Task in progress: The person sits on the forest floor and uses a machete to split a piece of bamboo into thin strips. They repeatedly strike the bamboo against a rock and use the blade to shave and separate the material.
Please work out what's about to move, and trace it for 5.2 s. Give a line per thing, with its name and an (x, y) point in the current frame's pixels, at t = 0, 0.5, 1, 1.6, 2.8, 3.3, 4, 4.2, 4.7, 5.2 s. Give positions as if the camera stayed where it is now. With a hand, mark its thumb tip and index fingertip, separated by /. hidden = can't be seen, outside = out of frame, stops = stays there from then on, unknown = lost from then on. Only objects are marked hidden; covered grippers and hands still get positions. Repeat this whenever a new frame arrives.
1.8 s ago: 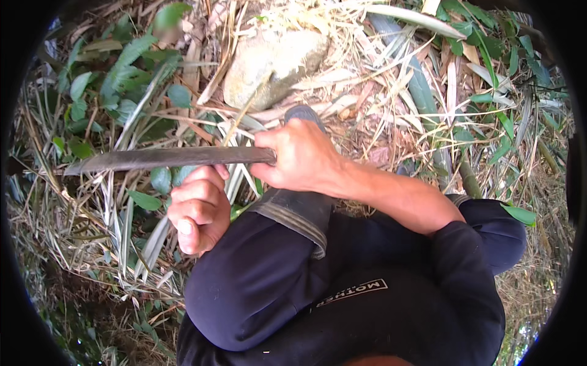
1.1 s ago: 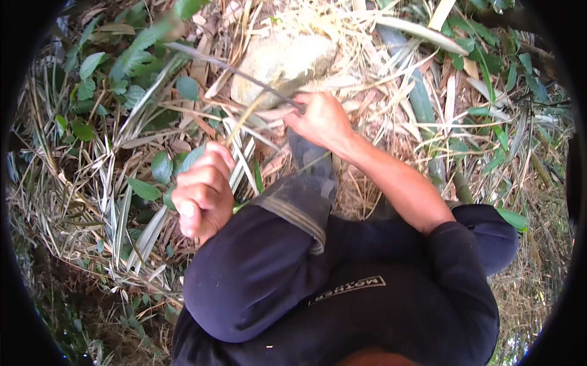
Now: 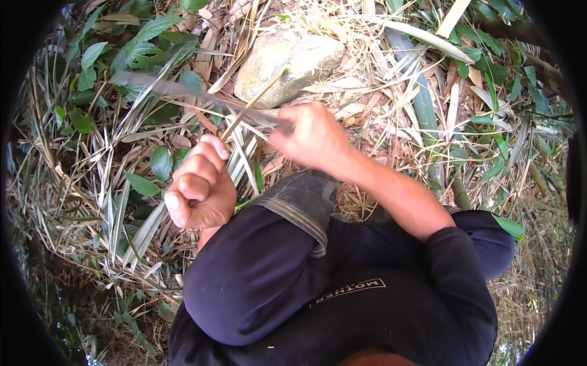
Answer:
machete: (218, 102) (208, 131) (251, 80) (264, 70) (236, 88) (223, 107) (288, 69) (288, 70) (241, 102) (284, 70)
left hand: (163, 197)/(200, 195) (179, 207)/(206, 201) (180, 198)/(206, 196) (188, 198)/(211, 195) (153, 189)/(191, 192) (174, 198)/(204, 198) (156, 188)/(190, 192) (155, 190)/(188, 193) (199, 213)/(214, 203) (202, 206)/(215, 196)
right hand: (279, 131)/(280, 122) (273, 149)/(278, 140) (293, 117)/(295, 106) (307, 113)/(314, 112) (282, 125)/(286, 117) (285, 141)/(282, 126) (313, 110)/(319, 106) (314, 110)/(320, 100) (292, 137)/(291, 127) (316, 113)/(322, 112)

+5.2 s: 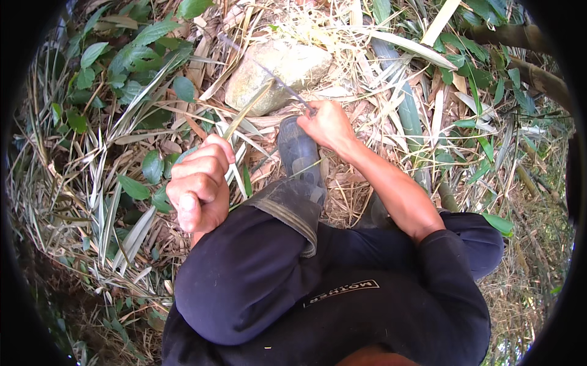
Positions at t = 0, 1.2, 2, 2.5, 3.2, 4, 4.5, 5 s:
machete: (273, 78) (259, 77) (405, 35) (356, 28) (215, 103) (267, 63) (254, 77) (214, 110)
thin shaved bamboo strip: (227, 135) (205, 126) (195, 134) (196, 130) (217, 136) (208, 128) (211, 125) (206, 127)
clump of bamboo shavings: (307, 27) (307, 27) (344, 7) hidden hidden hidden hidden hidden
left hand: (194, 204)/(206, 197) (137, 174)/(169, 184) (135, 176)/(166, 184) (127, 176)/(165, 176) (175, 186)/(196, 188) (156, 182)/(178, 169) (167, 181)/(176, 156) (166, 175)/(176, 151)
right hand: (304, 120)/(310, 119) (294, 116)/(299, 106) (424, 52)/(432, 53) (351, 58)/(361, 79) (265, 112)/(274, 124) (299, 80)/(314, 103) (284, 96)/(299, 124) (268, 112)/(284, 130)

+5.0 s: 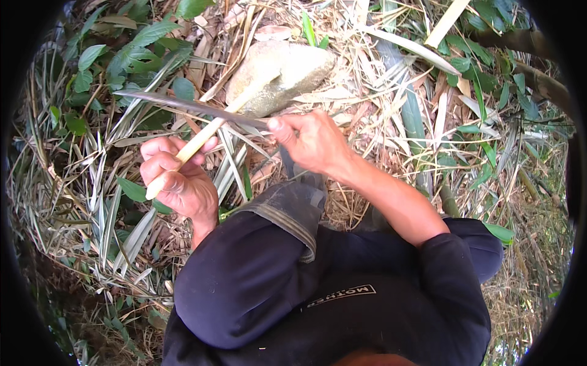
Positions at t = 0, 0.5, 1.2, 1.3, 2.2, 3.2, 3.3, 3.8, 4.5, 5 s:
machete: (216, 113) (275, 78) (252, 79) (240, 87) (273, 69) (275, 69) (274, 70) (284, 65) (245, 94) (216, 164)
thin shaved bamboo strip: (207, 132) (216, 136) (206, 131) (214, 135) (217, 128) (198, 119) (193, 118) (189, 84) (236, 135) (245, 140)
left hand: (167, 181)/(177, 155) (188, 198)/(195, 170) (170, 179)/(188, 152) (177, 183)/(196, 156) (179, 180)/(199, 152) (148, 150)/(168, 142) (148, 142)/(166, 134) (233, 69)/(234, 63) (225, 149)/(245, 131) (234, 154)/(254, 139)
right hand: (271, 115)/(287, 133) (304, 94)/(320, 119) (287, 92)/(294, 119) (287, 105)/(298, 129) (303, 88)/(318, 111) (304, 86)/(319, 113) (303, 86)/(318, 112) (311, 83)/(320, 109) (283, 111)/(302, 122) (262, 153)/(289, 152)

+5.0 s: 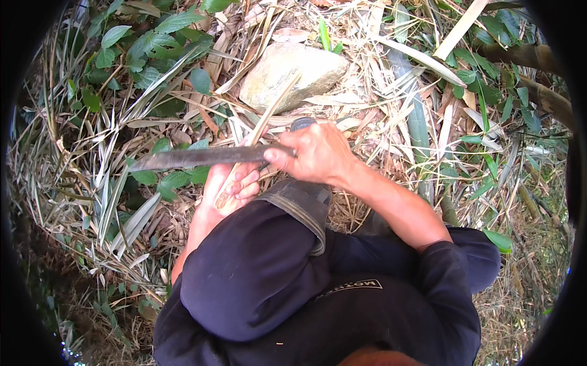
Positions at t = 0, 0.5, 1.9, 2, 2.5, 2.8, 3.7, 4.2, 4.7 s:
machete: (225, 156) (242, 121) (271, 86) (258, 101) (248, 114) (251, 107) (283, 74) (261, 122) (299, 73)
left hand: (243, 148)/(264, 136) (241, 149)/(262, 134) (250, 136)/(269, 132) (250, 137)/(269, 133) (247, 139)/(271, 135) (245, 136)/(271, 133) (242, 135)/(271, 132) (245, 149)/(271, 130) (244, 149)/(272, 129)
right hand: (271, 149)/(296, 151) (277, 138)/(300, 138) (311, 110)/(322, 121) (302, 119)/(314, 125) (297, 117)/(309, 123) (299, 110)/(312, 119) (312, 90)/(332, 103) (304, 127)/(320, 129) (325, 91)/(339, 104)

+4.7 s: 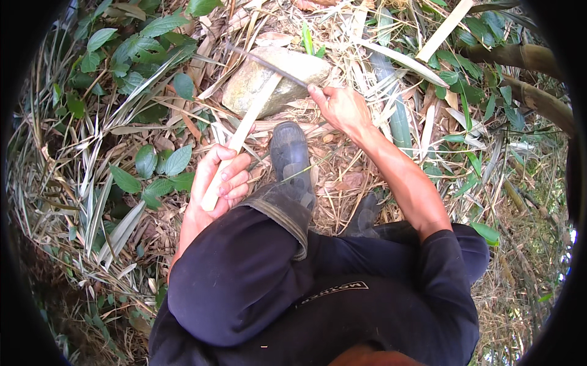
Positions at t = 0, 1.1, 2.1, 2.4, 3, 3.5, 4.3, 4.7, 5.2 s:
machete: (284, 74) (283, 71) (294, 70) (288, 62) (295, 59) (297, 62) (427, 140) (410, 169) (397, 155)
thin shaved bamboo strip: (239, 136) (250, 123) (225, 120) (215, 103) (210, 103) (216, 115) (223, 126) stops
left hand: (229, 152)/(257, 131) (239, 144)/(258, 127) (212, 163)/(230, 131) (201, 131)/(229, 114) (204, 123)/(220, 104) (221, 149)/(207, 135) (313, 31)/(320, 27) (423, 24)/(413, 24) (419, 18)/(417, 18)
right hand: (310, 92)/(324, 106) (307, 88)/(323, 104) (318, 77)/(333, 101) (316, 75)/(329, 99) (324, 76)/(336, 98) (325, 76)/(338, 98) (420, 156)/(441, 159) (426, 187)/(421, 181) (409, 174)/(404, 166)

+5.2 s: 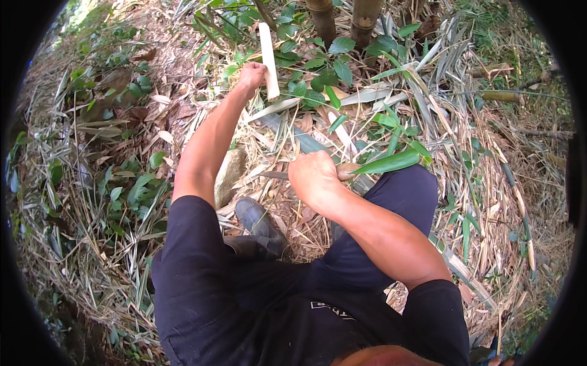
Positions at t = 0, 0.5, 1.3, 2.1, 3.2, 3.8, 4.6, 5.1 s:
machete: (286, 176) (267, 186) (255, 145) (229, 161) (226, 164) (210, 157) (220, 166) (236, 147)
wide split bamboo slat: (269, 61) (152, 141) (172, 198) (150, 195) (160, 190) (156, 194) (159, 195) (184, 192)
left hand: (266, 69)/(266, 70) (163, 144)/(164, 138) (175, 198)/(174, 194) (153, 198)/(176, 192) (151, 212)/(176, 203) (158, 206)/(178, 203) (158, 208)/(178, 205) (164, 213)/(173, 209)
right hand: (306, 180)/(304, 177) (290, 179)/(291, 172) (274, 164)/(290, 158) (243, 187)/(254, 190) (239, 187)/(248, 183) (227, 180)/(232, 181) (237, 186)/(242, 189) (238, 171)/(245, 177)

